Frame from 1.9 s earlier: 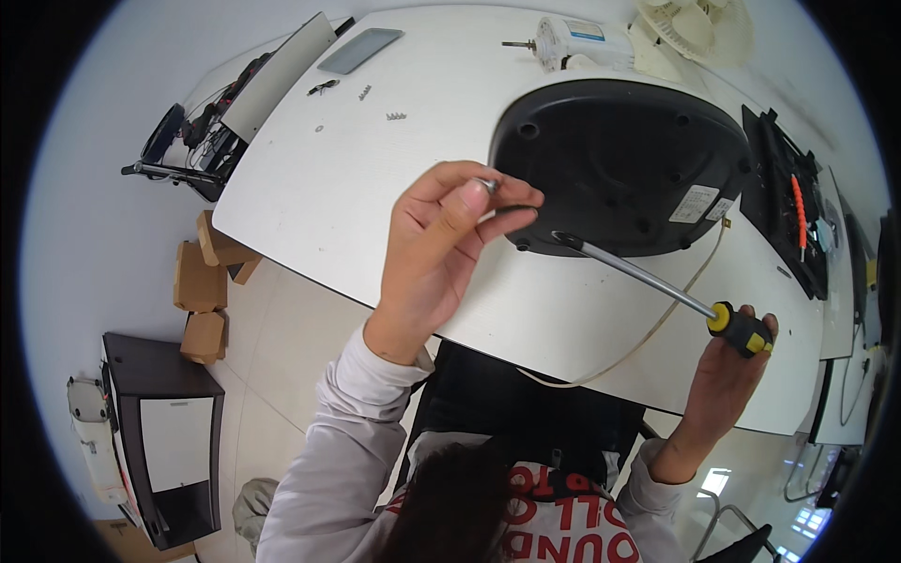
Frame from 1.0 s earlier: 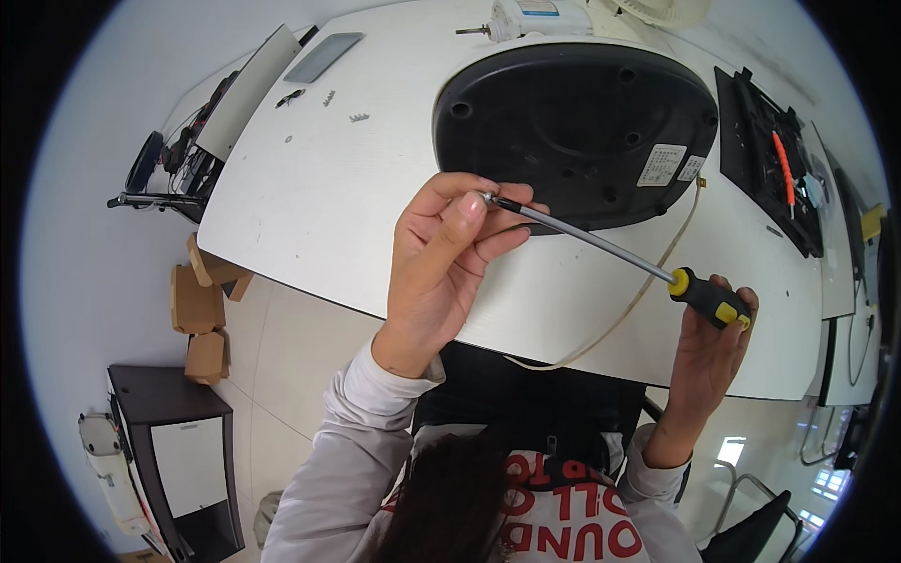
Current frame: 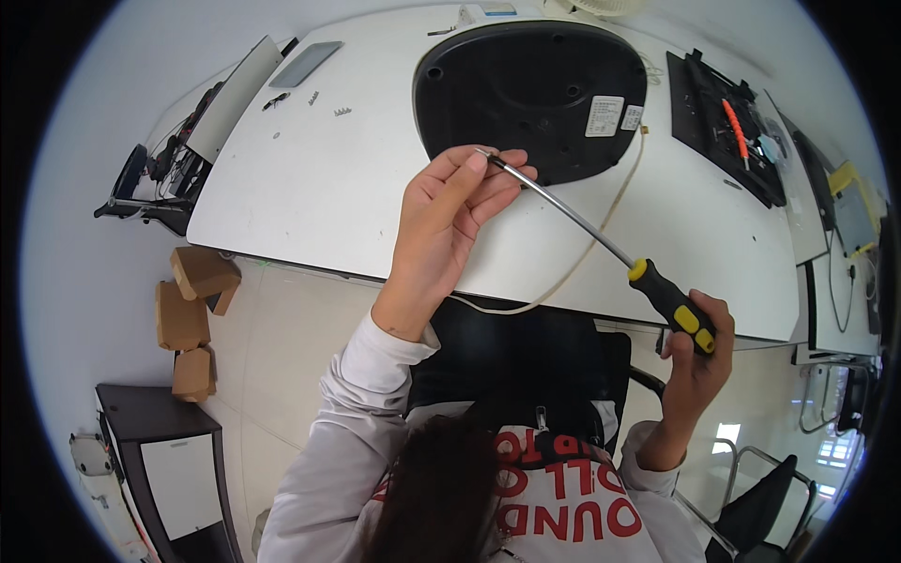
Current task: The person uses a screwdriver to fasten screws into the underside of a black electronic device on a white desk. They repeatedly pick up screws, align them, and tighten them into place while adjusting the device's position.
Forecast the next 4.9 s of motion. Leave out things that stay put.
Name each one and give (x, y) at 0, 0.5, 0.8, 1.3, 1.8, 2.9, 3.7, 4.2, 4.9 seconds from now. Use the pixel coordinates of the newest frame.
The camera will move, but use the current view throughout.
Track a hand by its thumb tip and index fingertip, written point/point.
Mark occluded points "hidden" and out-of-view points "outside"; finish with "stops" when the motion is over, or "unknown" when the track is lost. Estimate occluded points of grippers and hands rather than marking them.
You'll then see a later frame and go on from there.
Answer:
black and yellow screwdriver: (615, 251) (649, 245) (638, 244) (629, 241) (607, 252) (621, 238) (629, 254) (637, 261) (635, 238)
black oval fan base: (531, 99) (533, 94) (538, 92) (541, 80) (539, 82) (540, 82) (533, 84) (528, 80) (511, 70)
small silver screw: (486, 153) (567, 153) (564, 160) (559, 176) hidden hidden hidden hidden hidden
left hand: (473, 156)/(501, 152) (476, 143)/(423, 118) (483, 145)/(449, 124) (484, 134)/(448, 111) (485, 136)/(453, 114) (485, 133)/(452, 113) (482, 133)/(448, 113) (478, 135)/(448, 115) (464, 133)/(437, 110)
right hand: (676, 329)/(692, 299) (679, 309)/(699, 295) (668, 303)/(687, 290) (664, 295)/(687, 280) (628, 307)/(656, 283) (635, 277)/(657, 256) (651, 291)/(690, 260) (650, 291)/(688, 257) (634, 283)/(665, 256)

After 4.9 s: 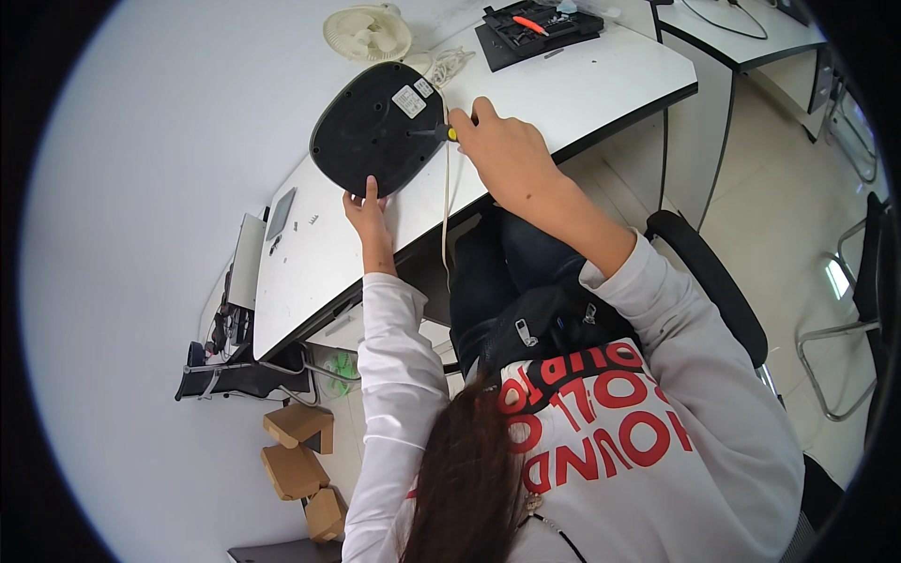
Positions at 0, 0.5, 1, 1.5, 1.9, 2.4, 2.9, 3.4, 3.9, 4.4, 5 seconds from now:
black and yellow screwdriver: (441, 132) (437, 139) (429, 140) (424, 144) (432, 128) (448, 134) (459, 122) (458, 133) (463, 127) (452, 138) (471, 125)
black oval fan base: (377, 128) (380, 129) (382, 129) (382, 130) (388, 129) (392, 124) stops
left hand: (371, 178)/(356, 179) (373, 176)/(359, 180) (375, 175)/(361, 180) (376, 174)/(362, 178) (379, 170)/(364, 177) (383, 168)/(365, 177) stops
right hand: (477, 154)/(468, 122) (455, 157)/(462, 132) (456, 153)/(448, 128) (457, 154)/(438, 125) (451, 130)/(471, 109) (486, 143)/(495, 125) (485, 131)/(489, 109) (471, 129)/(488, 147) (497, 139)/(496, 116) (465, 130)/(465, 150) (485, 131)/(498, 127)

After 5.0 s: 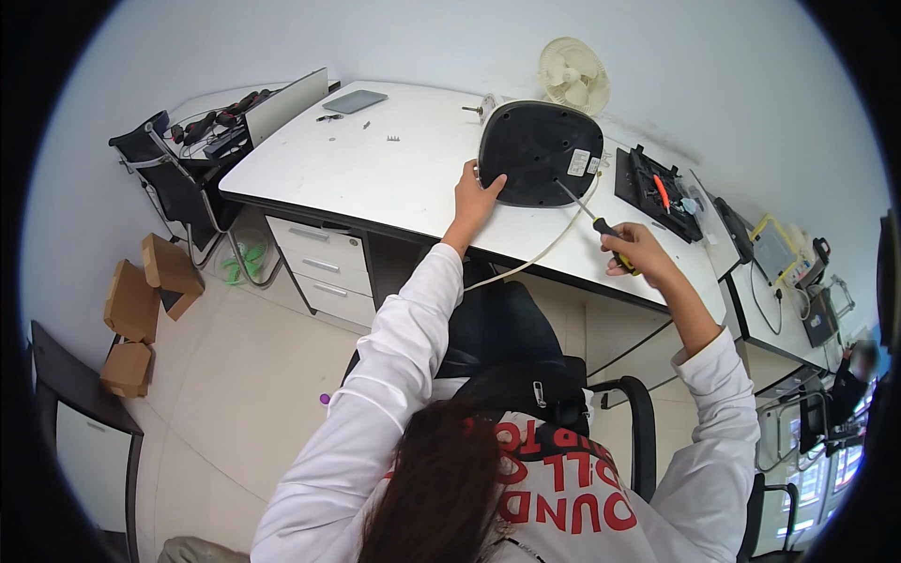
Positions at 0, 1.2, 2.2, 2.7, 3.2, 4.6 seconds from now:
black and yellow screwdriver: (595, 221) (571, 220) (567, 214) (581, 209) (597, 237) (566, 230)
left hand: (504, 177)/(480, 163) (497, 171)/(469, 156) (561, 198)/(580, 213) (541, 187)/(542, 207) (379, 148)/(379, 136) (457, 113)/(457, 122)
right hand: (603, 236)/(606, 239) (587, 210)/(578, 206) (591, 228)/(571, 225) (611, 227)/(592, 240) (616, 302)/(585, 280) (586, 256)/(586, 239)

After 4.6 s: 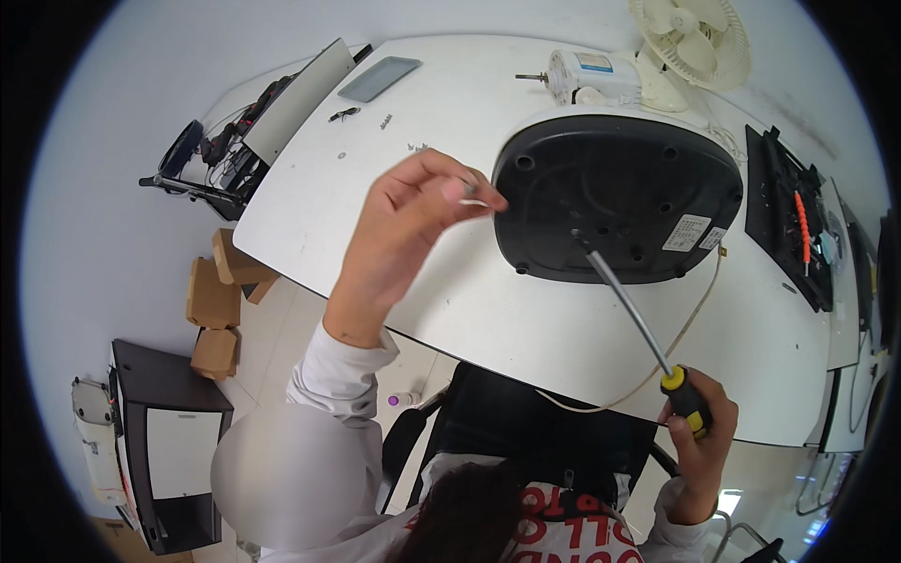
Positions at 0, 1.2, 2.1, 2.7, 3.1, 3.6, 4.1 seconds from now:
black and yellow screwdriver: (656, 352) (696, 342) (755, 321) (789, 333) (790, 325) (787, 317) (772, 318)
black oval fan base: (617, 197) (617, 197) (646, 208) (645, 192) stops
small silver screw: (470, 189) (619, 187) (720, 177) (749, 247) hidden hidden hidden
left hand: (453, 179)/(465, 185) (521, 198)/(461, 119) (599, 175)/(575, 113) (596, 210)/(565, 162) (587, 222)/(557, 170) stops
right hand: (664, 416)/(680, 373) (705, 420)/(736, 387) (752, 391)/(778, 371) (789, 383)/(812, 375) (793, 372)/(817, 370) (794, 361)/(815, 359) (786, 369)/(819, 352)

